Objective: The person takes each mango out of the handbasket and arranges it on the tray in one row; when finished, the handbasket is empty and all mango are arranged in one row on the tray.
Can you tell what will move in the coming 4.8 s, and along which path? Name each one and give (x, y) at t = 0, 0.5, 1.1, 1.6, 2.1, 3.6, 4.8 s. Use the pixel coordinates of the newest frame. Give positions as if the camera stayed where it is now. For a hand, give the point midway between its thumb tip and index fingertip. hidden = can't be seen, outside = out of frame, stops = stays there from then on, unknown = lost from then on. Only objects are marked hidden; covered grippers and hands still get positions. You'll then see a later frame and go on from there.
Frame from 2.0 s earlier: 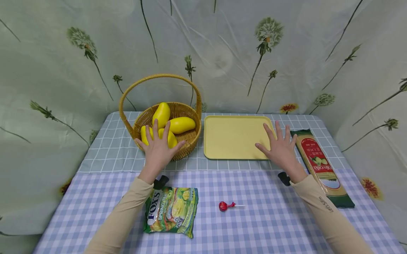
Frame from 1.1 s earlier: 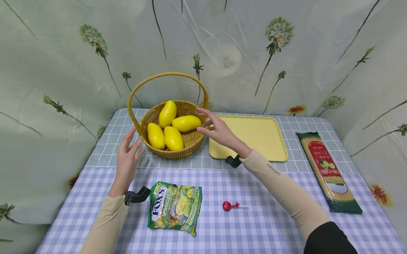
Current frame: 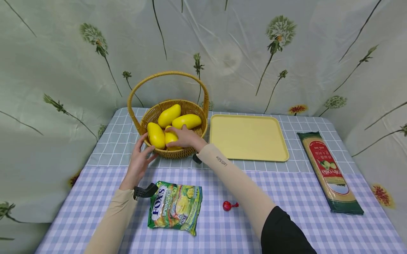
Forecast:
yellow mango: (172, 139) (174, 138) (188, 129) (218, 132) (220, 136) stops
yellow mango: (156, 135) (156, 135) (156, 135) (156, 135) (156, 135) (156, 135) (163, 131)
right hand: (163, 138) (167, 131) (182, 121) (215, 126) (218, 131) (165, 130) (158, 127)

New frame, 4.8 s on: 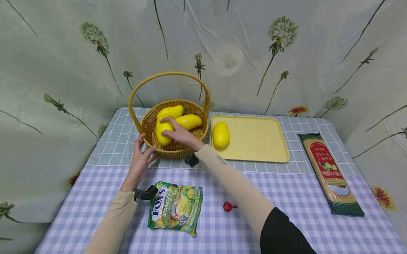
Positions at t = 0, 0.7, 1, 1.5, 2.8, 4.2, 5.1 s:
yellow mango: (164, 131) (220, 128) (237, 134) (237, 138) stops
yellow mango: (188, 122) (188, 122) (188, 122) (188, 122) (185, 123) (179, 123) (230, 126)
right hand: (159, 127) (217, 122) (236, 129) (235, 130) (184, 117) (175, 116) (229, 121)

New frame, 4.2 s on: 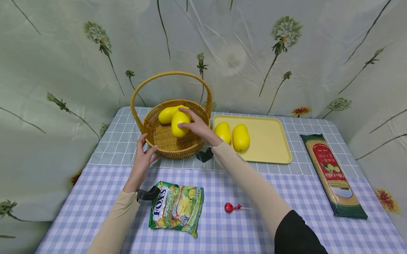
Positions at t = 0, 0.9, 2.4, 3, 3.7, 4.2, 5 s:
yellow mango: (181, 123) (232, 127) (259, 138) stops
right hand: (177, 116) (231, 121) (260, 133) (255, 124) (187, 111) (165, 109) (166, 115)

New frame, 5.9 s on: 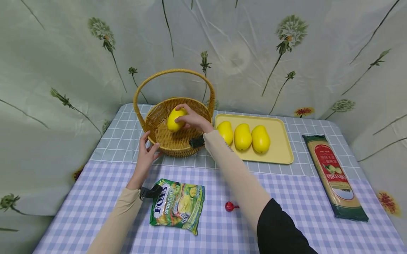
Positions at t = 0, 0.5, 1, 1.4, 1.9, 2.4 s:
yellow mango: (177, 119) (194, 125) (235, 127) (269, 128) (284, 140) (280, 139)
right hand: (173, 115) (191, 120) (234, 123) (271, 123) (283, 134) (280, 134)

